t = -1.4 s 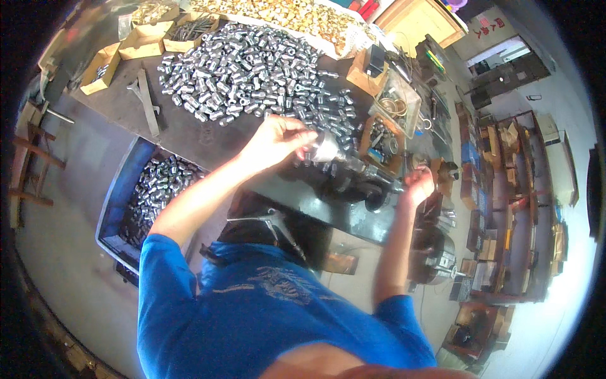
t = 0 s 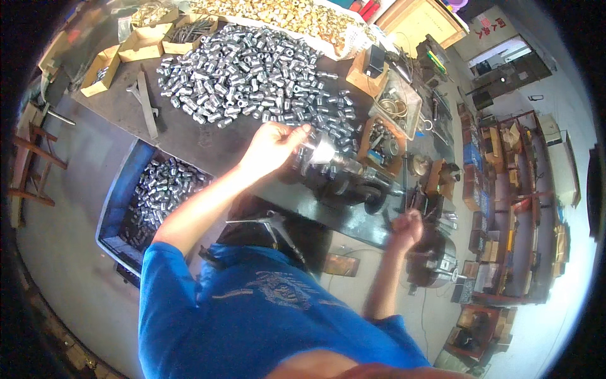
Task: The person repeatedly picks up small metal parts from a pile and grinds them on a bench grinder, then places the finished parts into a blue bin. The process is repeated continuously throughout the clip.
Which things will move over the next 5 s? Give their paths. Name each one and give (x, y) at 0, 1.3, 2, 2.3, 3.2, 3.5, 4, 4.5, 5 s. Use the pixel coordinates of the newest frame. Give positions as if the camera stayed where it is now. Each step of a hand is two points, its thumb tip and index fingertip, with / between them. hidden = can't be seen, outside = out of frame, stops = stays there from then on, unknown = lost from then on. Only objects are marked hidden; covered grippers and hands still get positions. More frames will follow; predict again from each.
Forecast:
small steel fitting: hidden (273, 133) (309, 141) (313, 145) (312, 141) (312, 144) (308, 142) (310, 142) (186, 176)
black machine crank handle: (394, 224) (383, 205) (381, 221) (387, 225) (388, 202) (382, 222) (404, 188) (394, 195) (378, 214)
left hand: (308, 130)/(294, 153) (265, 141)/(268, 133) (302, 139)/(306, 133) (304, 141)/(309, 136) (311, 144)/(318, 139) (310, 146)/(317, 140) (307, 141)/(312, 136) (300, 140)/(304, 134) (183, 181)/(186, 172)
right hand: (415, 213)/(410, 213) (392, 195)/(389, 195) (400, 209)/(394, 211) (407, 214)/(401, 216) (397, 185)/(392, 185) (399, 209)/(395, 209) (424, 177)/(419, 175) (401, 179)/(397, 179) (396, 205)/(391, 207)

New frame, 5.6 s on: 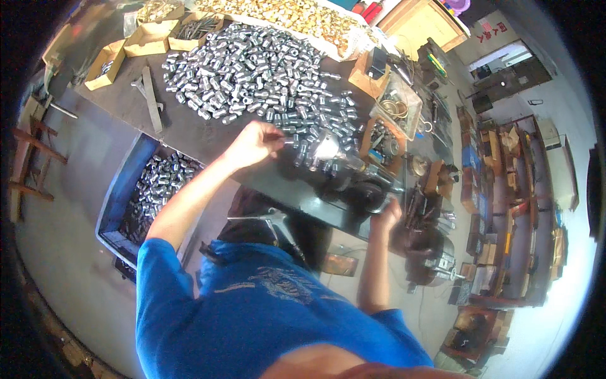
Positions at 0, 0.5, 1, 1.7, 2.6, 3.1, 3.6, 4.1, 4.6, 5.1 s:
small steel fitting: (286, 140) (312, 139) (311, 143) (312, 141) (313, 141) (309, 145) (306, 142) (219, 162) hidden hidden
black machine crank handle: (383, 207) (378, 214) (404, 202) (397, 215) (381, 202) (387, 196) (386, 224) (400, 210) (384, 205) (380, 207)
left hand: (279, 145)/(283, 136) (309, 143)/(317, 134) (314, 137)/(316, 141) (311, 126)/(299, 146) (314, 132)/(306, 143) (312, 135)/(300, 151) (307, 129)/(297, 148) (216, 153)/(214, 169) (258, 141)/(259, 133) (273, 146)/(274, 142)
right hand: (394, 196)/(388, 195) (397, 205)/(392, 206) (429, 190)/(426, 188) (422, 207)/(419, 206) (392, 193)/(388, 195) (396, 182)/(390, 181) (409, 213)/(403, 214) (425, 205)/(420, 205) (395, 193)/(390, 192) (391, 195)/(388, 194)

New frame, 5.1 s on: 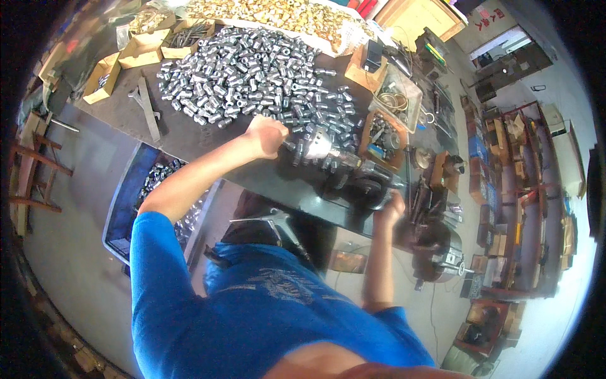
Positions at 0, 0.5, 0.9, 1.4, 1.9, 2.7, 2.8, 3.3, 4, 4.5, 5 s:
small steel fitting: (288, 145) (302, 136) (308, 140) (307, 141) (307, 143) (311, 142) (306, 140) (302, 138) hidden hidden hidden
black machine crank handle: (383, 203) (385, 202) (382, 209) (408, 187) (388, 196) (399, 189) (400, 177) (381, 207) stops
silver air blow gun: (277, 218) (277, 218) (277, 218) (277, 218) (277, 218) (277, 218) (277, 218) (277, 218) (277, 218) (272, 228) (301, 242)
left hand: (271, 147)/(272, 143) (294, 135)/(297, 131) (302, 140)/(308, 135) (304, 144)/(310, 138) (309, 137)/(311, 140) (310, 127)/(298, 147) (306, 125)/(295, 148) (300, 122)/(293, 146) (173, 195)/(172, 189) (226, 220)/(231, 214) (248, 217)/(254, 221)
right hand: (394, 190)/(391, 189) (395, 191)/(392, 190) (398, 196)/(394, 197) (431, 172)/(426, 170) (398, 180)/(391, 177) (401, 175)/(395, 177) (410, 162)/(404, 162) (401, 195)/(395, 197) (358, 249)/(362, 236) (285, 252)/(283, 238) (304, 263)/(310, 261)

